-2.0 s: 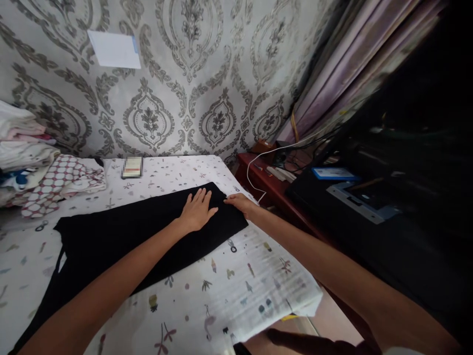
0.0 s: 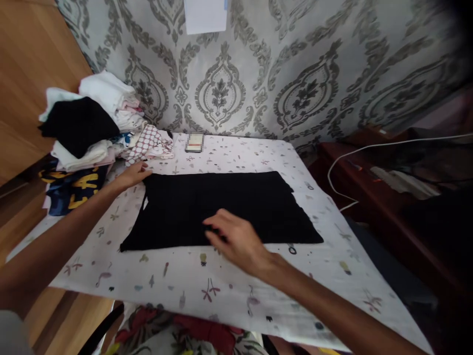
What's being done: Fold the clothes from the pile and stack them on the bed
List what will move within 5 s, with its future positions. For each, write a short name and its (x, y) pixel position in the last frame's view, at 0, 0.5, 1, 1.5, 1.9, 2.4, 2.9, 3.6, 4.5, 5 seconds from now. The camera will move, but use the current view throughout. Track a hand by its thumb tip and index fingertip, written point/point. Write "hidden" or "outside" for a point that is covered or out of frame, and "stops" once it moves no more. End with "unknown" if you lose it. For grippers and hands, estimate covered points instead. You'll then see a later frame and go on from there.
black sleeveless top: (218, 205) (214, 208) (221, 205) (244, 209) (246, 208) (246, 209) (245, 207) (242, 207) (248, 206) (264, 199)
left hand: (152, 171)/(149, 169) (152, 180)/(147, 178) unknown
right hand: (210, 231)/(203, 225) (148, 249)/(142, 243) (162, 235)/(163, 236) (212, 235)/(218, 231) (219, 235)/(228, 232) (218, 236)/(228, 237) (189, 239)/(198, 214) (179, 246)/(182, 224) (197, 235)/(198, 228) (267, 222)/(272, 206)

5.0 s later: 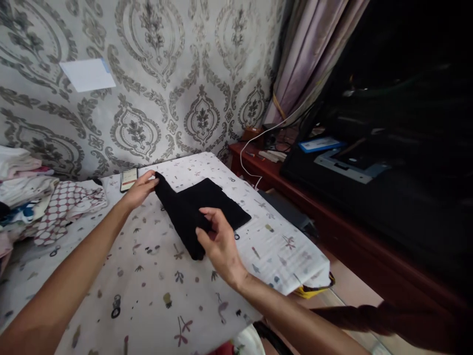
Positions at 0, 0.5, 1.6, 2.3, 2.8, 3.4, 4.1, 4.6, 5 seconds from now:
black sleeveless top: (196, 209) (209, 208) (207, 214) (212, 214) (213, 208) (193, 207) (195, 155) (197, 164) (196, 163)
left hand: (162, 180)/(160, 179) (199, 172)/(197, 172) (214, 190)/(217, 183) (180, 199)/(180, 201) (212, 226)/(205, 218) (167, 209)/(168, 209) (174, 153)/(172, 147) (183, 163)/(177, 160) (181, 162)/(180, 160)
right hand: (199, 229)/(199, 214) (239, 210)/(239, 202) (210, 223)/(214, 203) (211, 186)/(217, 188) (207, 184)/(210, 182) (217, 192)/(219, 190) (216, 147)/(216, 142) (216, 152)/(217, 155) (216, 153)/(217, 155)

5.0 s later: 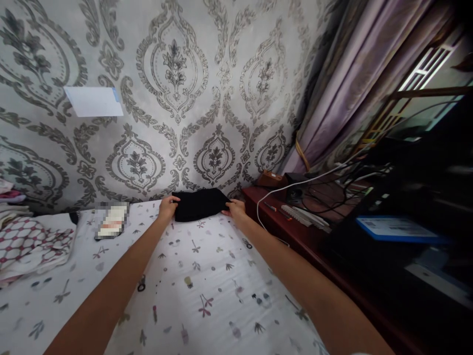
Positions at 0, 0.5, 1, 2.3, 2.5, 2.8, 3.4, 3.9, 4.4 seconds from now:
left hand: (181, 202)/(180, 199) (181, 202)/(180, 201) (156, 220)/(162, 214) outside outside outside unknown
right hand: (225, 197)/(226, 198) (213, 199)/(214, 190) (194, 216)/(193, 205) (127, 300)/(127, 289) (129, 300)/(129, 289) (91, 292)/(96, 272) outside outside outside

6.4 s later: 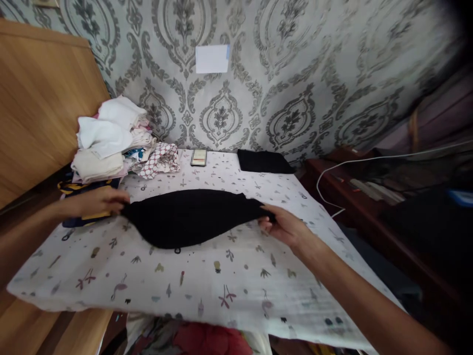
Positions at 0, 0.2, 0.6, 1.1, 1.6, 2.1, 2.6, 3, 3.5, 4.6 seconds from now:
black sleeveless top: (191, 216) (201, 177) (224, 199) (218, 229) (219, 219) stops
left hand: (129, 198)/(127, 196) (130, 148)/(128, 144) (136, 193)/(142, 188) (172, 193)/(169, 192) (169, 184)/(166, 184) (181, 235)/(181, 227) (161, 239)/(164, 239) (181, 253)/(182, 242) (190, 263)/(194, 264) (135, 230)/(146, 233)
right hand: (255, 205)/(263, 206) (274, 166)/(277, 162) (306, 216)/(295, 209) (268, 202)/(267, 200) (266, 177)/(265, 174) (253, 250)/(250, 236) (278, 264)/(270, 260) (278, 261)/(286, 251) (282, 261)/(288, 248) (289, 266)/(291, 263)

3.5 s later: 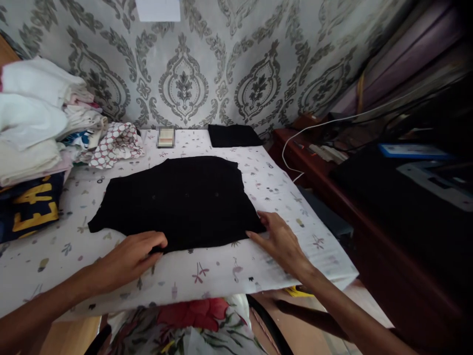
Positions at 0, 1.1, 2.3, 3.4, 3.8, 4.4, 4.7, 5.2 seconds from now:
black sleeveless top: (181, 202) (183, 203) (186, 215) (198, 222) (194, 216) (190, 203) (181, 205) (180, 208)
left hand: (159, 250)/(164, 250) (90, 229)/(108, 230) (149, 271)/(162, 266) (199, 181)/(199, 171) (126, 173)/(125, 166) (111, 193)/(103, 195) (102, 194)/(102, 191) (115, 234)/(116, 233)
right hand: (250, 228)/(255, 215) (253, 233)/(256, 229) (265, 229)/(260, 217) (207, 170)/(203, 163) (212, 176)/(209, 167) (119, 237)/(113, 234) (104, 256)/(94, 255) (187, 269)/(178, 252)

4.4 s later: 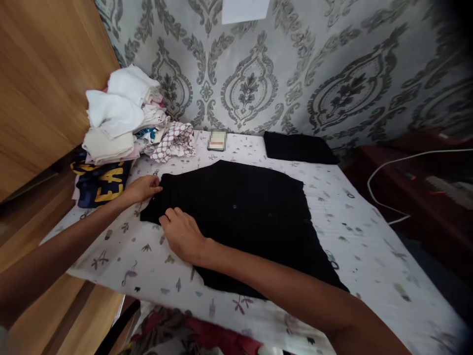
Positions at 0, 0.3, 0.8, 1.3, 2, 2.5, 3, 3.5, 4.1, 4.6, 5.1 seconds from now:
black sleeveless top: (240, 219) (233, 220) (232, 223) (233, 227) (228, 227) (231, 232) (237, 233) (234, 233) (225, 221) (223, 220) (221, 218)
left hand: (162, 187)/(156, 187) (156, 187)/(156, 184) (164, 230)/(162, 227) (179, 202)/(178, 201) (226, 164)/(224, 162) (224, 179)/(227, 180) (240, 186)/(240, 176) (221, 193)/(218, 174) (220, 295)/(229, 276) (216, 278)/(224, 279) (212, 273)/(223, 278)
right hand: (164, 231)/(159, 227) (152, 248)/(144, 243) (229, 294)/(221, 270) (276, 246)/(262, 238) (285, 180)/(286, 176) (299, 188)/(290, 185) (280, 187)/(271, 180) (273, 200)/(269, 183) (314, 315)/(300, 284) (319, 276)/(320, 276) (325, 286)/(328, 275)

